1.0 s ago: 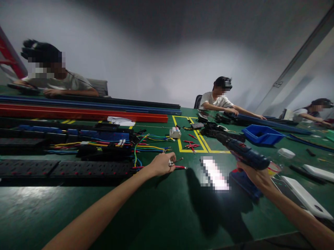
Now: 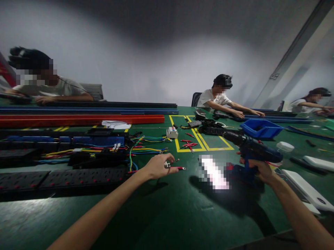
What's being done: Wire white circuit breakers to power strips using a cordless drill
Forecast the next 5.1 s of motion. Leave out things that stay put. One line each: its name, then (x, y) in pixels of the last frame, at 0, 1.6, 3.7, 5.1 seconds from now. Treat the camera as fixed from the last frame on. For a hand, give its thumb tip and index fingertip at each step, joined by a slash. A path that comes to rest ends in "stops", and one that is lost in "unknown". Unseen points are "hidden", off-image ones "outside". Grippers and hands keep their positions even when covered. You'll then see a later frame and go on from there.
small black module: hidden hidden (217, 128) (111, 155)
left hand: (179, 170)/(175, 161) (221, 131)/(230, 121) (228, 128)/(219, 127) (121, 162)/(123, 151)

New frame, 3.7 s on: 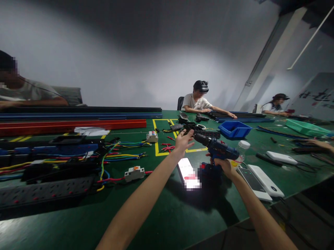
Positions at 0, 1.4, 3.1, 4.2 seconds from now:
small black module: (186, 130) (66, 163) (40, 149) hidden
left hand: (194, 130)/(189, 129) (79, 170)/(81, 158) (52, 151)/(45, 150) (91, 139)/(88, 140)

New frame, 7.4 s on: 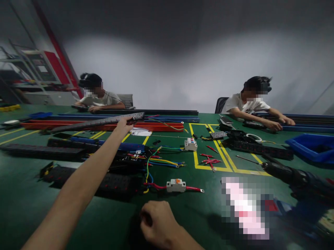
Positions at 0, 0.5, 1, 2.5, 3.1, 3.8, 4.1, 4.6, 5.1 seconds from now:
long black power strip: hidden (82, 125) (90, 131) (2, 217) (31, 225) (34, 209) (36, 202) (42, 197) (48, 196)
right hand: (146, 222)/(142, 219) (127, 126)/(125, 115) (125, 136)/(130, 126) outside/(101, 208) (127, 243)/(127, 207) (147, 216)/(147, 213) (146, 207)/(145, 204) (153, 213)/(151, 205) (180, 217)/(182, 211)

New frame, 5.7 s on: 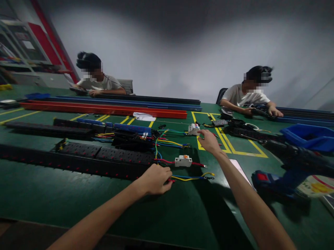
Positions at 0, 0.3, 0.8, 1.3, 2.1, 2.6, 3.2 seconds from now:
white circuit breaker with blue switch: (194, 131) (193, 130) (198, 133) (187, 182) (181, 177) (181, 178) (183, 172)
right hand: (200, 138)/(198, 133) (197, 135)/(198, 126) (199, 133)/(200, 131) (188, 173)/(188, 173) (182, 175)/(181, 172) (187, 186)/(181, 177) (188, 178)/(181, 166)

